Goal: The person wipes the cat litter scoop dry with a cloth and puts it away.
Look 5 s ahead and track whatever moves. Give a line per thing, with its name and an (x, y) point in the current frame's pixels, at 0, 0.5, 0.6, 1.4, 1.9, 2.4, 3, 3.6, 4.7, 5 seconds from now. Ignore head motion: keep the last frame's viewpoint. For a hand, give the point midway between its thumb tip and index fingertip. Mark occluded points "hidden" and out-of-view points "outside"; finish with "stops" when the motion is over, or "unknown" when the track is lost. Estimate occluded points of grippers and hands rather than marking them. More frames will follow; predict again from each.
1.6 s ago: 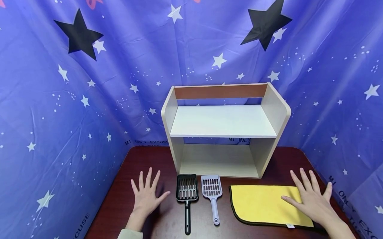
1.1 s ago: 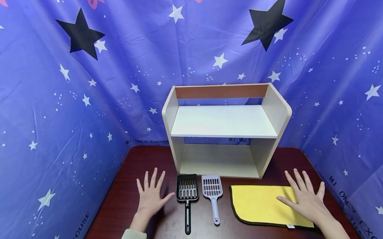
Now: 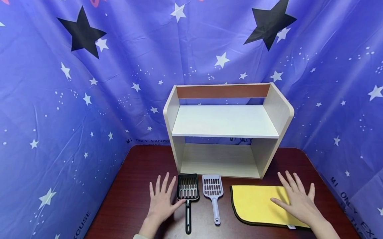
left hand: (183, 189) (186, 191) (186, 192) (193, 196) (198, 198) (205, 200) (211, 203) (217, 208) stops
right hand: (279, 187) (279, 188) (279, 188) (276, 189) (273, 191) (272, 192) (269, 192) (269, 194) (270, 190) (271, 190)

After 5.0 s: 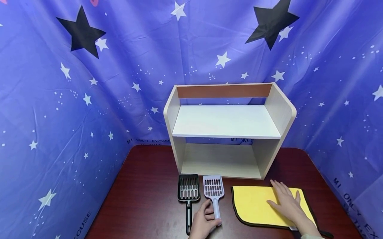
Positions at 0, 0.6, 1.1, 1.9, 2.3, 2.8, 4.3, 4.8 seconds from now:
yellow cloth with black trim: (272, 207) (272, 207) (271, 208) (267, 203) (268, 200) (268, 201) (262, 205) (261, 206)
right hand: (273, 191) (274, 193) (280, 200) (277, 195) (279, 191) (281, 186) (267, 193) (266, 194)

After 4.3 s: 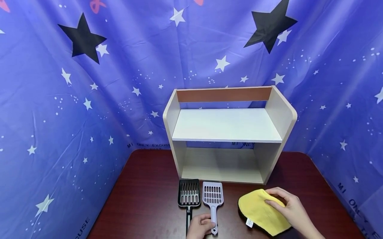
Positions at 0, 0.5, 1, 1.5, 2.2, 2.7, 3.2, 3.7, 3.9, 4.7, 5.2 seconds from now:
light purple litter scoop: (213, 201) (217, 198) (222, 201) (222, 197) (224, 200) (223, 204) (223, 204) (223, 204) (223, 204) (224, 202) (224, 200)
yellow cloth with black trim: (264, 211) (263, 212) (256, 215) (249, 220) (242, 216) (241, 215) (240, 215) (238, 214) stops
left hand: (218, 224) (215, 218) (208, 212) (206, 208) (209, 210) stops
right hand: (269, 198) (268, 199) (257, 200) (245, 206) (238, 200) (237, 201) (238, 199) (238, 198) (239, 197) (243, 195) (245, 195)

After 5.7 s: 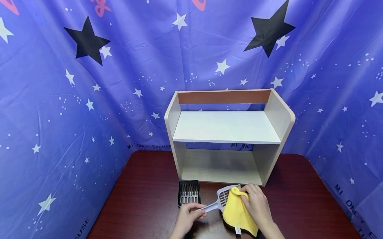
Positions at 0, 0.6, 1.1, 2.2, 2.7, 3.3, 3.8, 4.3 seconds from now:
light purple litter scoop: (223, 200) (222, 200) (219, 199) (220, 194) (220, 197) (219, 194) (212, 190) (214, 193)
yellow cloth with black trim: (238, 211) (240, 210) (244, 207) (235, 205) (235, 206) (239, 205) (245, 199) (244, 194)
left hand: (208, 211) (206, 211) (203, 209) (204, 203) (207, 206) (202, 203) (193, 197) (195, 196)
right hand: (244, 194) (248, 194) (252, 192) (237, 196) (237, 195) (244, 192) (251, 188) (250, 181)

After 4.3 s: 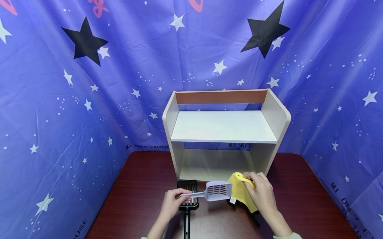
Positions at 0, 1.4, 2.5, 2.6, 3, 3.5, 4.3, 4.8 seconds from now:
light purple litter scoop: (212, 192) (216, 196) (213, 194) (213, 194) (212, 193) (211, 193) (217, 199) (216, 197)
yellow cloth with black trim: (241, 193) (228, 187) (236, 200) (237, 201) (238, 201) (237, 203) (234, 198) (223, 190)
right hand: (247, 180) (231, 186) (236, 192) (236, 192) (238, 190) (237, 193) (236, 188) (229, 192)

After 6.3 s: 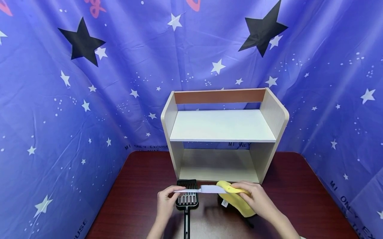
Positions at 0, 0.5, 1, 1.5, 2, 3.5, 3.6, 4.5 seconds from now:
light purple litter scoop: (207, 190) (211, 193) (214, 198) (212, 196) (209, 193) (204, 183) (201, 180) (216, 183)
yellow cloth with black trim: (236, 199) (238, 200) (223, 191) (226, 191) (235, 200) (239, 204) (240, 209) (232, 204)
left hand: (186, 190) (188, 194) (193, 196) (191, 194) (188, 193) (183, 191) (182, 190) (198, 197)
right hand: (237, 192) (238, 187) (227, 192) (230, 194) (234, 193) (244, 199) (244, 199) (238, 193)

